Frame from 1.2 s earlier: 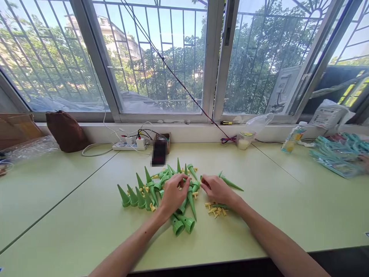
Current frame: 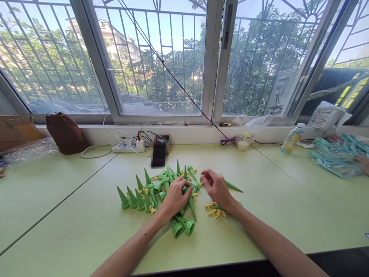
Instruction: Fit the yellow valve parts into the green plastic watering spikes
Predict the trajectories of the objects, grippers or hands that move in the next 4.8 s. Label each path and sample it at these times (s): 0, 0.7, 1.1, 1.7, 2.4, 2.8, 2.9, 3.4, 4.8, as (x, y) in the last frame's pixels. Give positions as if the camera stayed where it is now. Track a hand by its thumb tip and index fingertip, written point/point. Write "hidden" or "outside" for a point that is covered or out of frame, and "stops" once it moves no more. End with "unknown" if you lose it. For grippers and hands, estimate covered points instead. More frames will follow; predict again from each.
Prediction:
yellow valve part: (202, 179) (200, 183) (199, 183) (195, 183) stops
left hand: (192, 186)/(191, 190) (188, 179)/(188, 183) (188, 179)/(188, 182) (190, 181)/(189, 180) (190, 183)/(192, 179) stops
right hand: (203, 177)/(201, 177) (200, 183)/(200, 185) (199, 183)/(199, 185) (197, 184)/(195, 185) (197, 182)/(201, 190) (196, 184)/(196, 186) (196, 183)/(198, 188) (196, 183)/(196, 185) (195, 185)/(195, 187)

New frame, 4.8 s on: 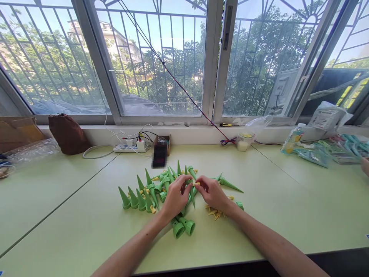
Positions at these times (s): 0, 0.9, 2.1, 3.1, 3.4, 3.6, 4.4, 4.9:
green plastic watering spike: (191, 192) (190, 193) (191, 193) (191, 194) (192, 192) (190, 185) (196, 181) (192, 175)
yellow valve part: (196, 184) (195, 185) (194, 183) (196, 184) (194, 182) (191, 178) (191, 177) (194, 169)
left hand: (191, 183)/(193, 180) (191, 184)/(193, 181) (192, 183)/(194, 183) (192, 184)/(195, 185) (191, 181)/(192, 180) (188, 178)/(187, 176) (193, 182)/(191, 181) (191, 182)/(192, 184)
right hand: (195, 185)/(196, 187) (196, 186)/(199, 191) (195, 185)/(198, 190) (196, 184)/(205, 193) (197, 181)/(202, 192) (195, 185)/(197, 191) (199, 178)/(201, 180) (205, 165)/(206, 169)

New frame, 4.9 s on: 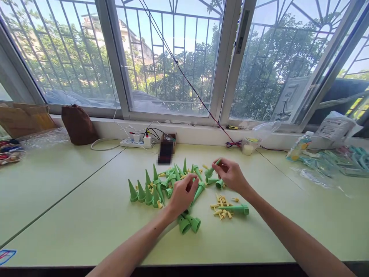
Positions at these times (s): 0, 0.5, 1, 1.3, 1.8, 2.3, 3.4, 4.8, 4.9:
green plastic watering spike: (212, 181) (212, 181) (212, 181) (211, 180) (209, 179) (201, 173) (192, 174) (194, 177) (194, 177)
yellow valve part: hidden hidden hidden hidden hidden (211, 179) (204, 175) stops
left hand: (198, 180)/(198, 182) (197, 180)/(198, 181) (198, 181)/(198, 182) (199, 180)/(198, 183) (198, 180)/(198, 182) (199, 183)/(198, 168) (196, 178)/(194, 169) stops
right hand: (213, 165)/(214, 169) (207, 162)/(209, 166) (211, 172)/(210, 170) (212, 184)/(210, 180) (210, 183)/(209, 180) (201, 176)/(201, 173) (208, 177)/(204, 177) (204, 177)/(200, 175) (204, 177)/(200, 176)

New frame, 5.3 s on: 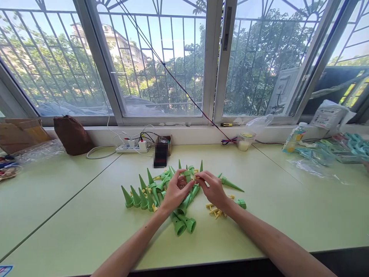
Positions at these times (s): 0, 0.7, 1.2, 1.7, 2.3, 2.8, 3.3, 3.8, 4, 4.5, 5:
green plastic watering spike: (188, 177) (188, 178) (188, 177) (189, 181) (192, 186) (190, 188) (190, 190) (190, 192) stops
left hand: (195, 180)/(189, 173) (193, 178)/(187, 172) (193, 177)/(188, 178) (191, 175)/(187, 181) (190, 176)/(189, 184) (190, 178)/(187, 187) (190, 179)/(188, 188) (192, 181)/(189, 189) (192, 182)/(189, 190) (193, 182)/(191, 189) (191, 180)/(191, 185)
right hand: (198, 179)/(194, 178) (197, 181)/(195, 181) (197, 181)/(194, 182) (195, 185)/(191, 186) (198, 181)/(194, 181) (197, 182)/(194, 183) (196, 182)/(195, 184) (197, 184)/(200, 193) (197, 184)/(200, 193) (197, 184)/(199, 193) (196, 184)/(197, 191)

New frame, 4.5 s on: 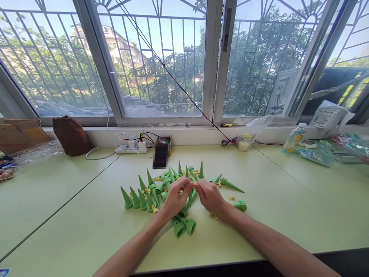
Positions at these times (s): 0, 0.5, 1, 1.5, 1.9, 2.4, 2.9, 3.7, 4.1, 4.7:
left hand: (193, 183)/(190, 190) (191, 181)/(191, 186) (191, 181)/(191, 187) (191, 185)/(192, 190) (192, 183)/(190, 191) (192, 183)/(191, 191) (192, 181)/(189, 189) (193, 179)/(189, 187) (192, 179)/(190, 186) (193, 180)/(193, 181)
right hand: (197, 185)/(199, 194) (196, 185)/(197, 192) (196, 186)/(194, 191) (196, 184)/(199, 194) (194, 185)/(198, 194) (194, 184)/(198, 193) (194, 184)/(198, 192) (194, 184)/(198, 193) (205, 172)/(203, 175) (207, 179)/(210, 183)

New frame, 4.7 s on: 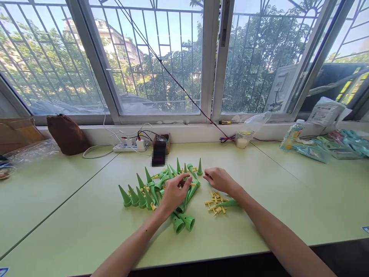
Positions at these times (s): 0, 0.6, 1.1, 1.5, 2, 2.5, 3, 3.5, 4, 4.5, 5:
green plastic watering spike: (186, 193) (187, 198) (189, 200) (189, 200) (189, 201) (189, 201) (189, 201) (189, 202) (189, 202) (189, 203) (191, 204)
yellow valve part: (192, 184) (193, 190) (194, 194) stops
left hand: (192, 178)/(191, 178) (193, 182)/(193, 182) (193, 183)/(193, 185) (191, 181)/(192, 184) (192, 181)/(192, 185) (192, 182)/(192, 186) (193, 183)/(193, 187) (193, 184)/(194, 188) (193, 185)/(194, 189) (194, 185)/(195, 189) (196, 188)/(197, 189)
right hand: (205, 176)/(209, 181) (201, 181)/(201, 185) (202, 181)/(201, 185) (202, 182)/(199, 182) (201, 184)/(197, 183) (201, 183)/(199, 184) stops

